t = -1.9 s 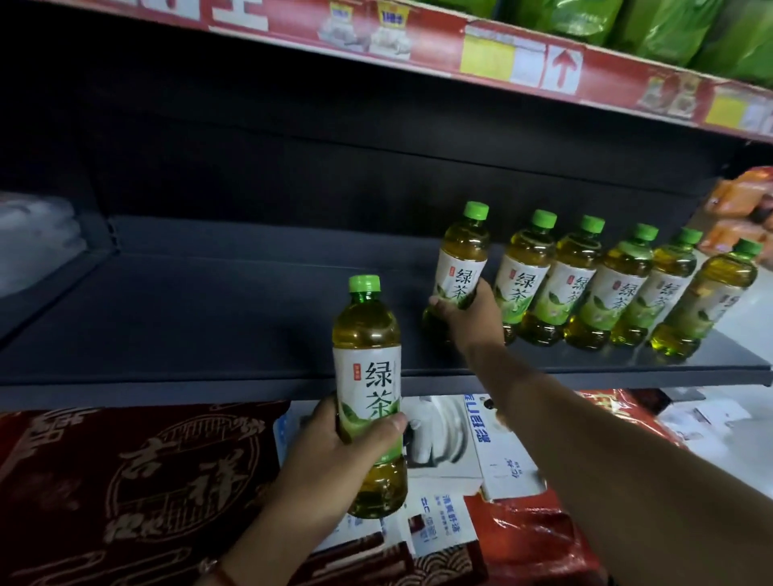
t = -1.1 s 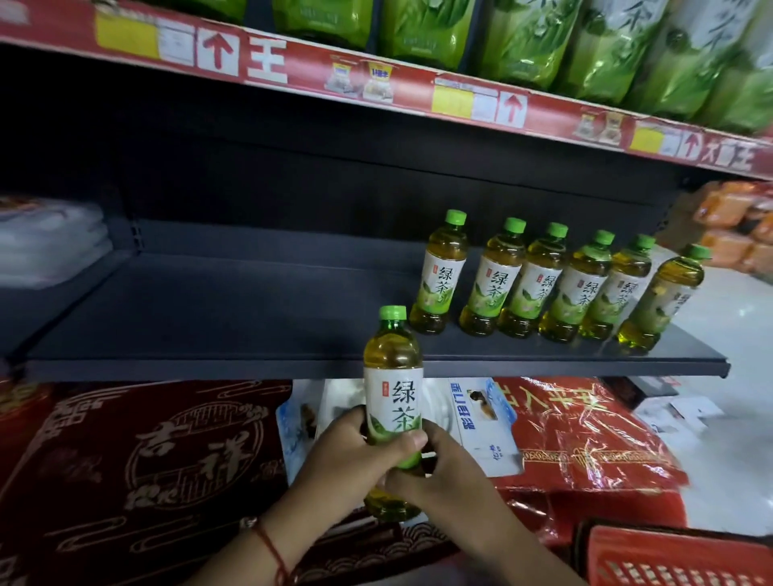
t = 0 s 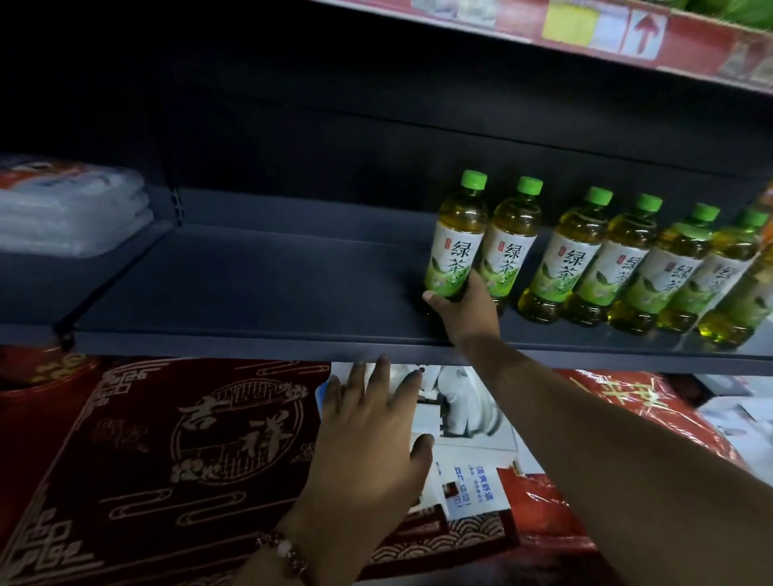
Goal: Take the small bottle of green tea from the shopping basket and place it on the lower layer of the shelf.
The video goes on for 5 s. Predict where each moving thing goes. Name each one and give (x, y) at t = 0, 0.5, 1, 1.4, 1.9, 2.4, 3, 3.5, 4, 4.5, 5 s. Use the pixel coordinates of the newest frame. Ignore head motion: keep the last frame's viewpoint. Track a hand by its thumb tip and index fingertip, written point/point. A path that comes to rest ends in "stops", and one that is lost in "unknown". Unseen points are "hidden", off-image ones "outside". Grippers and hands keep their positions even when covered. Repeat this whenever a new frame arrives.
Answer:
small green tea bottle: hidden hidden hidden hidden outside outside outside outside outside outside (742, 580)
left hand: (430, 415)/(419, 351) (449, 424)/(435, 361) outside/(635, 523) outside outside outside outside outside outside outside outside/(770, 545)
right hand: (426, 293)/(446, 271) (452, 349)/(460, 305) outside/(652, 527) outside outside outside outside outside outside outside outside

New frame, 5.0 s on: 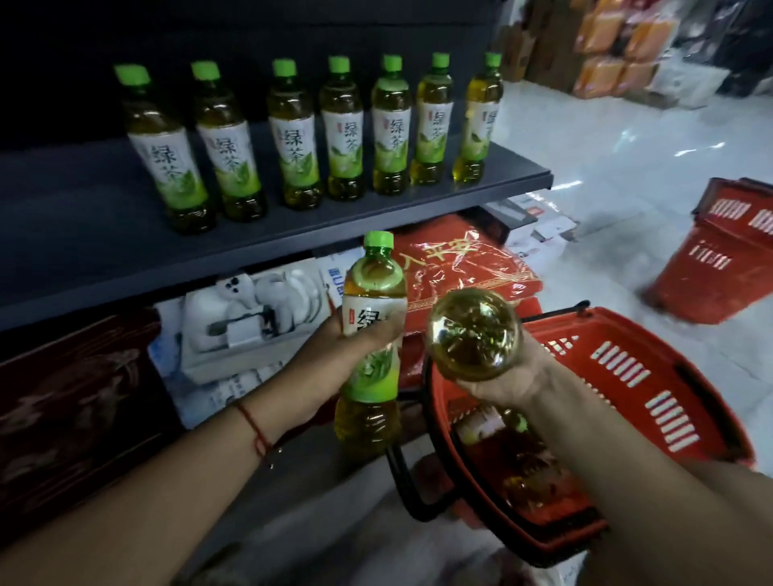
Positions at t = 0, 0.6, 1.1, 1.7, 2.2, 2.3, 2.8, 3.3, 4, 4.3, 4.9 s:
small green tea bottle: (372, 341) (297, 370) (261, 416) (227, 465) (94, 475) (48, 484) outside outside outside outside outside
small green tea bottle: (473, 335) (444, 446) (441, 468) (369, 461) (327, 456) (299, 480) (120, 288) (60, 171) (69, 105) stops
left hand: (411, 323)/(403, 312) (323, 345)/(330, 329) (303, 377)/(309, 357) (294, 412)/(298, 386) (204, 398)/(205, 381) (174, 402)/(179, 381) (29, 305)/(25, 308) outside outside (2, 305)/(19, 310) outside
right hand: (462, 316)/(449, 325) (405, 331)/(395, 386) (406, 337)/(387, 411) (371, 339)/(342, 368) (317, 366)/(295, 422) (288, 393)/(277, 462) (118, 305)/(137, 268) (59, 192)/(83, 151) (31, 293)/(44, 268) (15, 417)/(15, 383) (41, 290)/(61, 243)

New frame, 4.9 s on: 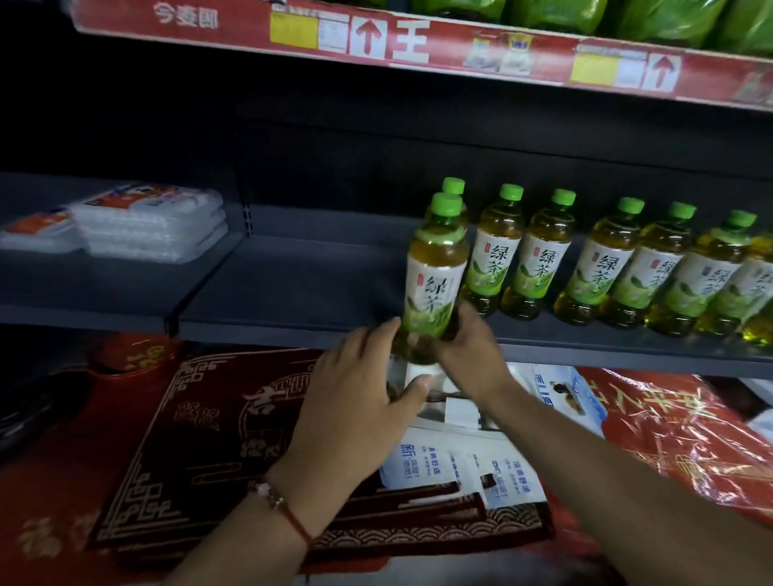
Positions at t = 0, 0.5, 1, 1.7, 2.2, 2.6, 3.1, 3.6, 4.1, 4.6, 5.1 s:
small green tea bottle: (434, 278) (438, 258) stops
left hand: (432, 366)/(401, 298) (451, 398)/(436, 330) (509, 478)/(496, 413) outside outside outside outside outside outside outside outside
right hand: (407, 340)/(427, 307) (415, 305)/(434, 283) (533, 467)/(533, 404) outside outside outside outside outside outside outside outside

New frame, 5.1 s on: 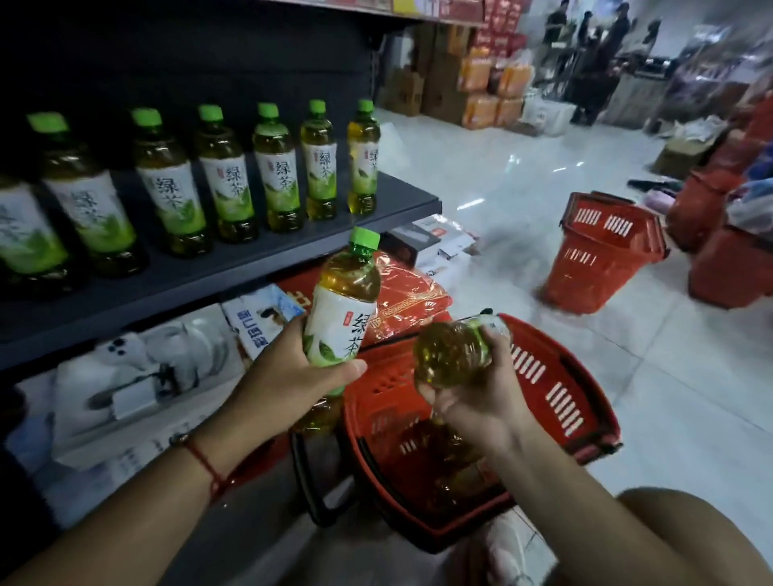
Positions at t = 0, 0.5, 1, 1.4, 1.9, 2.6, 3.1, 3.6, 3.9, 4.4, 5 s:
small green tea bottle: (338, 329) (294, 332) (157, 415) (60, 431) outside outside outside (75, 386) (79, 273) (70, 223) (63, 216)
small green tea bottle: (457, 350) (411, 311) (319, 373) (283, 473) outside outside outside stops
left hand: (367, 363)/(345, 320) (326, 354)/(318, 333) (206, 402)/(199, 394) (119, 399)/(131, 390) outside outside (35, 411)/(22, 389) (102, 403)/(76, 369) (56, 373)/(32, 335) (58, 377)/(27, 331) (109, 381)/(85, 330)
right hand: (468, 323)/(435, 328) (397, 319)/(393, 314) (305, 415)/(332, 362) (278, 459)/(291, 459) outside/(4, 330) outside outside (116, 463)/(114, 392) (78, 356)/(106, 297) (66, 285)/(94, 250) (139, 333)/(124, 270)

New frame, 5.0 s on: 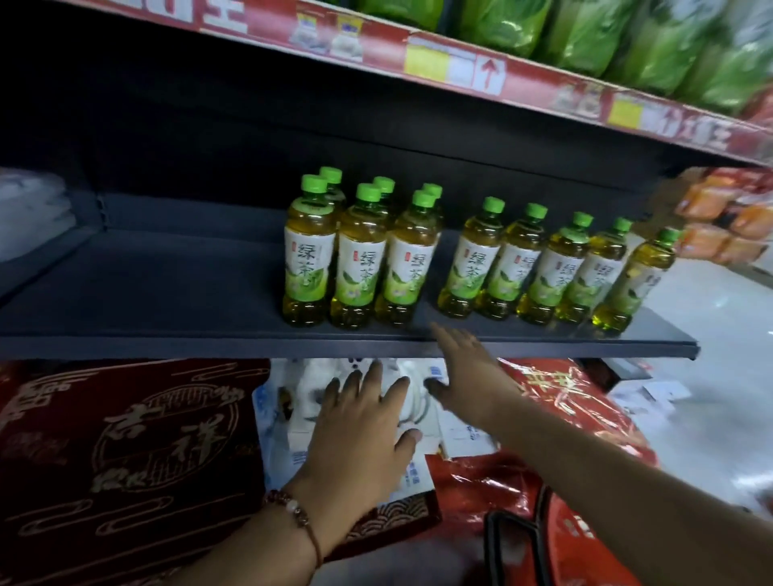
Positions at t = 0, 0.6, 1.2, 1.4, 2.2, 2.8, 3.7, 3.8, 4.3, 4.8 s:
small green tea bottle: hidden hidden outside outside outside (747, 525) (720, 516) (716, 514) (690, 471) (696, 478)
left hand: (421, 418)/(410, 363) outside/(637, 535) outside/(668, 569) outside/(667, 567) outside (726, 558)/(685, 503) (709, 574)/(673, 522) (703, 567)/(665, 517) (681, 492)/(642, 446) (670, 469)/(635, 441)
right hand: (425, 376)/(431, 317) outside/(660, 562) outside outside outside outside/(673, 577) outside outside outside/(687, 585) outside

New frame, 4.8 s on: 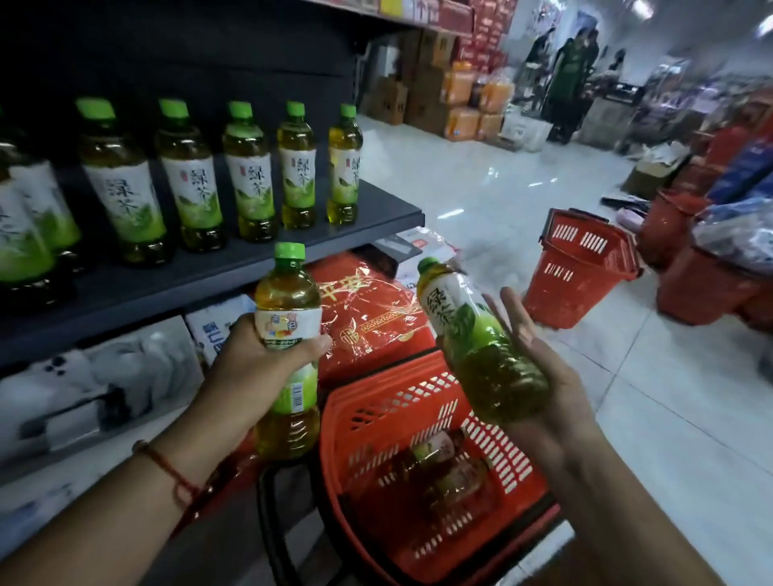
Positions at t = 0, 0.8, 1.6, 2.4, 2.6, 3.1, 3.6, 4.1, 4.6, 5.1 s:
small green tea bottle: (287, 350) (132, 474) (28, 491) outside outside outside (61, 455) (130, 406) (120, 205) (118, 196)
small green tea bottle: (477, 341) (320, 419) (231, 423) (94, 221) (77, 209) (44, 208) (59, 206) stops
left hand: (330, 341)/(311, 327) (204, 408)/(211, 400) (123, 406)/(140, 433) outside outside outside (211, 425)/(179, 402) (187, 406)/(166, 378) (140, 359)/(110, 294) (179, 361)/(161, 307)
right hand: (506, 324)/(488, 286) (310, 394)/(297, 410) (207, 462)/(214, 408) (49, 262)/(85, 228) (41, 252)/(65, 220) outside/(48, 231) (142, 521)/(166, 442) (178, 465)/(194, 399) (139, 267)/(154, 237) (159, 272)/(177, 230)

